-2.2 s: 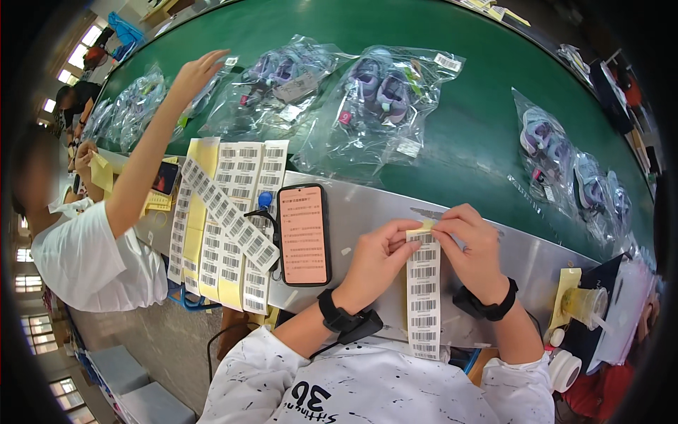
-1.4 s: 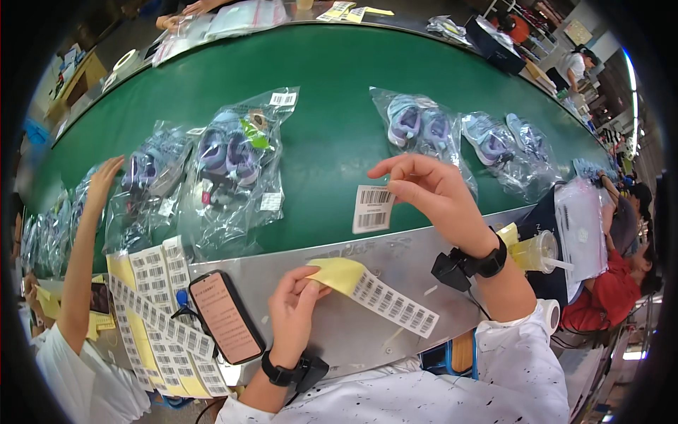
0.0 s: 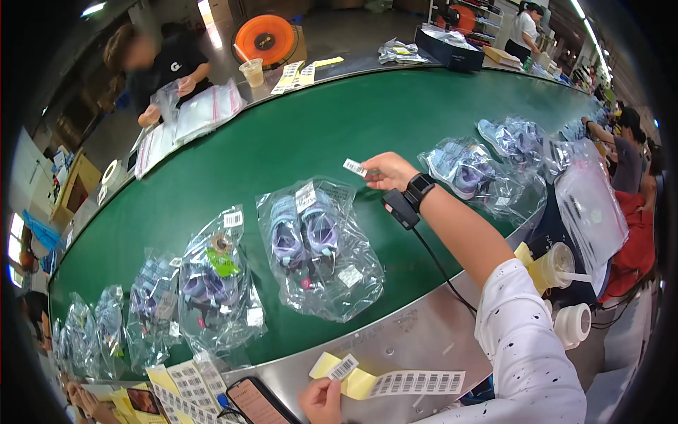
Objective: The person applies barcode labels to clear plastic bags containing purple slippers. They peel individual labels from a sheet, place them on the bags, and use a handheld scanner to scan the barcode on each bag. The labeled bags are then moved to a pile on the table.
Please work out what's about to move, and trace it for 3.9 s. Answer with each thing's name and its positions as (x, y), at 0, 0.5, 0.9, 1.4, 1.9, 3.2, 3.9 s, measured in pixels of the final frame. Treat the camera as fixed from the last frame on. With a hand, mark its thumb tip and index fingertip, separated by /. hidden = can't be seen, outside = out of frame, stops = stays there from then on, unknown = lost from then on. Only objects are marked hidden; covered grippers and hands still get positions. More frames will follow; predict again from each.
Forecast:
barcode label strip with yellow backing: (383, 383) (389, 384) (394, 379) (403, 375) (411, 367) (428, 353) (430, 349)
white barcode label: (355, 167) (361, 144) (349, 153) (341, 175) (341, 183) (325, 218) hidden
white barcode label: (343, 368) (346, 374) (354, 368) (361, 367) (368, 359) (397, 334) (406, 169)
left hand: (336, 385)/(333, 377) (340, 385)/(339, 385) (348, 380)/(345, 378) (357, 380)/(355, 378) (366, 371)/(363, 371) (392, 353)/(391, 351) (390, 347)/(387, 342)
right hand: (362, 161)/(363, 163) (343, 185)/(358, 156) (354, 156)/(357, 150) (343, 171)/(344, 174) (346, 176)/(344, 172) (419, 319)/(413, 319) (428, 169)/(420, 176)

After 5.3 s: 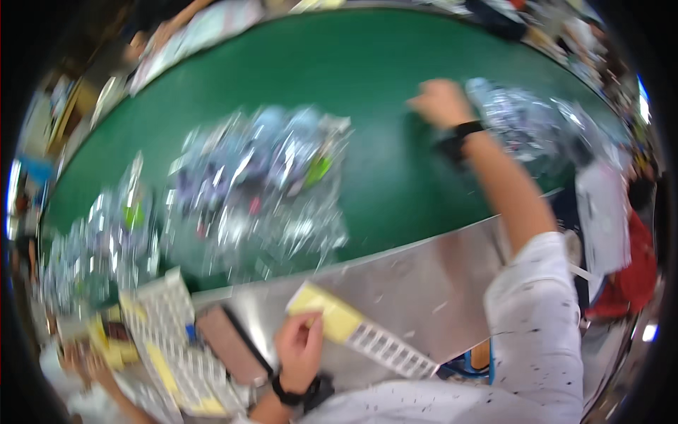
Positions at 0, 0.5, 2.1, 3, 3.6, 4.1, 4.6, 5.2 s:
barcode label strip with yellow backing: (360, 333) (360, 337) (336, 329) (353, 333) (364, 329) (372, 314) (384, 312) (403, 297)
clear bag of purple slippers: (516, 122) (463, 116) (352, 178) stops
bag of purple slippers with white tag: hidden hidden (540, 133) (540, 133) (540, 133) (540, 133) (526, 124) (526, 135)
white barcode label: hidden (338, 354) (371, 222) (360, 97) (350, 105) stops
left hand: (319, 321)/(318, 313) (331, 312)/(332, 304) (337, 325)/(330, 300) (338, 330)/(334, 314) (347, 328)/(345, 312) (361, 321)/(352, 299) (376, 312)/(363, 285) (299, 196)/(291, 172)
right hand: (417, 101)/(426, 99) (469, 103)/(471, 104) (428, 210)/(431, 213) (360, 99)/(361, 102) (347, 111)/(354, 106) (456, 98)/(455, 94) (529, 130)/(528, 126) (368, 109)/(362, 103)

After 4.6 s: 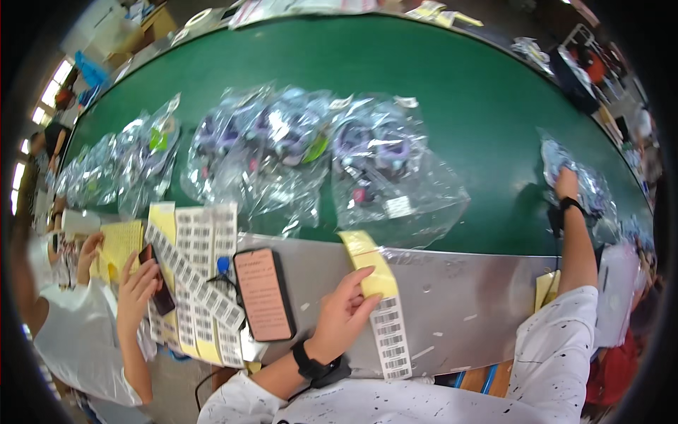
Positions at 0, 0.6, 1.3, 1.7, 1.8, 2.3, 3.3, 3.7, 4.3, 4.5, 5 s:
barcode label strip with yellow backing: (383, 302) (409, 289) (409, 289) (409, 289) (409, 289) (409, 289) (409, 289) (409, 289) (409, 289) (409, 289) (424, 324)
clear bag of purple slippers: (390, 164) (390, 164) (357, 182) (357, 179) (356, 181) (358, 178) (372, 166) (345, 175) stops
bag of purple slippers with white tag: (559, 167) (548, 181) stops
white barcode label: (406, 102) (406, 102) (406, 102) (404, 98) (401, 97) (407, 94) (424, 88) (413, 95) (391, 112) (378, 113) (378, 113)
left hand: (375, 300)/(371, 271) (343, 160)/(339, 138) (372, 108)/(367, 103) (375, 104)/(372, 98) (379, 98)/(379, 90) (394, 97)/(396, 96) (391, 95)/(407, 67) (362, 93)/(371, 84) (381, 127)/(373, 121) (385, 121)/(377, 113) (357, 379)/(366, 362)
right hand: (560, 175)/(561, 172) (417, 110)/(412, 103) (407, 104)/(405, 95) (401, 104)/(399, 104) (400, 104)/(396, 105) (404, 100)/(399, 104) (404, 92)/(406, 95) (405, 99)/(410, 104) (385, 116)/(397, 110) (427, 117)/(435, 116) (401, 248)/(406, 248)

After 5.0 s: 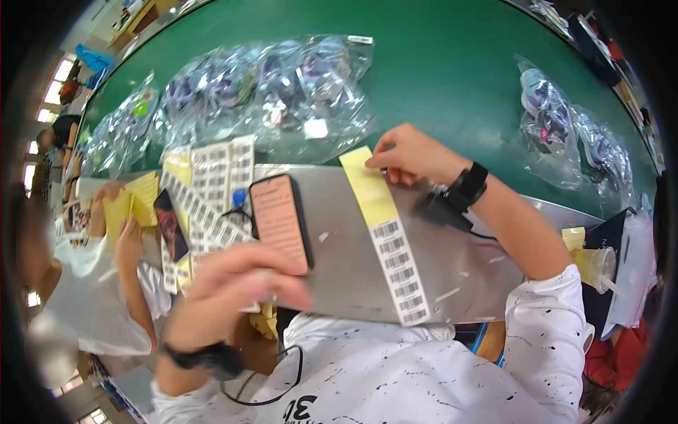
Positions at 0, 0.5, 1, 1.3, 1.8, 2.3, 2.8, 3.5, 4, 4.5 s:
barcode label strip with yellow backing: (387, 233) (361, 269) (399, 289) (413, 319) (404, 270) (398, 251) (412, 234) (408, 222) (419, 224) (417, 226)
bag of purple slippers with white tag: (548, 122) (548, 122) (548, 122) (548, 122) (548, 122) (548, 122) (548, 122) (419, 88) (428, 83) (427, 79)
white barcode label: hidden hidden hidden hidden hidden (421, 246) (569, 58) (488, 32) (484, 34) (491, 46)
white barcode label: hidden hidden hidden hidden hidden hidden (426, 243) (423, 247) (418, 255) (415, 256)
left hand: (280, 273)/(303, 264) (369, 248)/(363, 234) (265, 330)/(263, 312) (433, 275)/(435, 221) (419, 244)/(424, 227) (417, 245)/(417, 223) (420, 248)/(411, 204) (416, 256)/(405, 210) (408, 258)/(399, 216) (401, 261)/(391, 219)
right hand: (374, 163)/(383, 167) (429, 168)/(433, 173) (479, 205)/(478, 208) (507, 196)/(498, 199) (438, 241)/(438, 245) (441, 243)/(442, 238) (560, 89)/(574, 75) (470, 67)/(493, 49) (462, 52)/(484, 44) (476, 61)/(491, 56)

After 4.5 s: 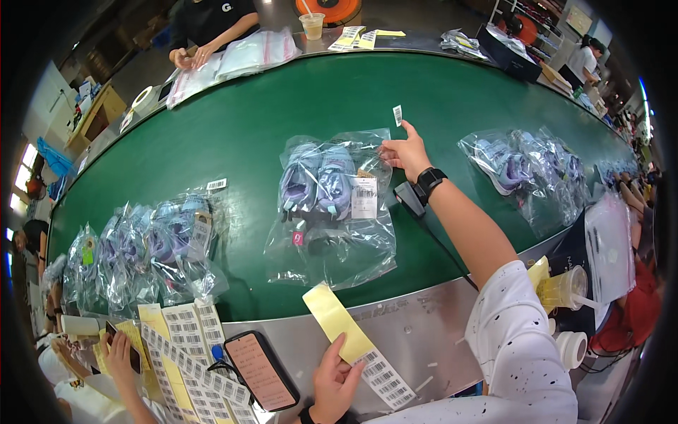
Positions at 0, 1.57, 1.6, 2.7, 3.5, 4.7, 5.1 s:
barcode label strip with yellow backing: (358, 347) (374, 345) (376, 344) (358, 354) (350, 342) stops
bag of purple slippers with white tag: (334, 204) (274, 240) stops
bag of purple slippers with white tag: (509, 172) (417, 187) (403, 196) (357, 228) (357, 228) (340, 220) (338, 224)
white barcode label: (370, 358) (352, 396) (354, 395) (362, 377) (466, 188) (400, 190) (404, 193)
left hand: (359, 366)/(339, 335) (379, 365)/(373, 340) (379, 365)/(374, 340) (361, 368)/(357, 352) (356, 362)/(336, 335) (362, 364)/(343, 338) (362, 363)/(343, 336)
right hand: (385, 140)/(400, 123) (448, 178)/(445, 162) (430, 188)/(427, 166) (383, 358)/(381, 351) (425, 189)/(434, 178) (389, 184)/(386, 188) (398, 191)/(399, 171)

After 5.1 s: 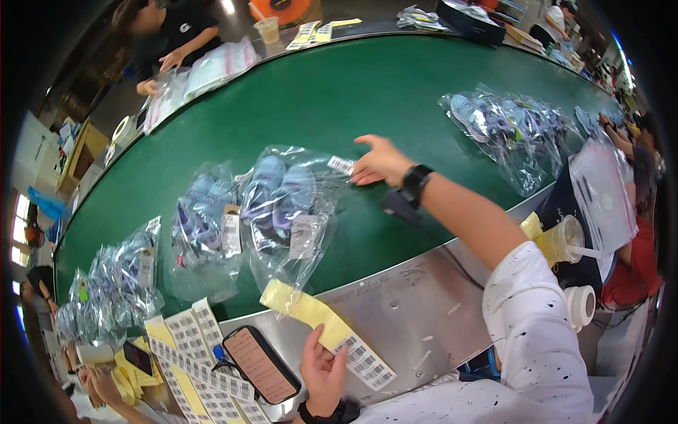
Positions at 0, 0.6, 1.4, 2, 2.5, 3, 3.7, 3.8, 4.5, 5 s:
barcode label strip with yellow backing: (331, 329) (375, 324) (337, 329) (339, 320) (330, 311) (328, 312) (332, 313) (332, 312) (337, 301) (348, 323)
bag of purple slippers with white tag: (289, 212) (236, 233) stops
bag of purple slippers with green tag: (487, 127) (471, 145) (343, 225) (343, 225) (369, 199) (342, 211) stops
clear bag of purple slippers: (538, 129) (538, 129) (538, 129) (538, 129) (538, 129) (538, 129) (538, 129) (538, 129) (484, 155) (339, 196)
white barcode label: (341, 165) (258, 181) stops
white barcode label: hidden hidden (325, 361) (302, 377) (395, 116) (325, 138) (355, 140) (357, 138) (314, 161) (269, 186)
left hand: (345, 350)/(321, 325) (377, 354)/(366, 330) (339, 347)/(335, 333) (351, 349)/(333, 324) (349, 344)/(328, 322) (353, 351)/(331, 327) (356, 348)/(334, 324) (355, 348)/(333, 324) (367, 344)/(356, 325) (369, 356)/(366, 341)
right hand: (354, 167)/(355, 147) (457, 137)/(459, 128) (356, 337)/(352, 330) (361, 333)/(362, 332) (390, 131)/(404, 116) (357, 127)/(361, 125) (367, 137)/(370, 133) (370, 138)/(372, 133) (478, 145)/(476, 134) (315, 185)/(312, 166)

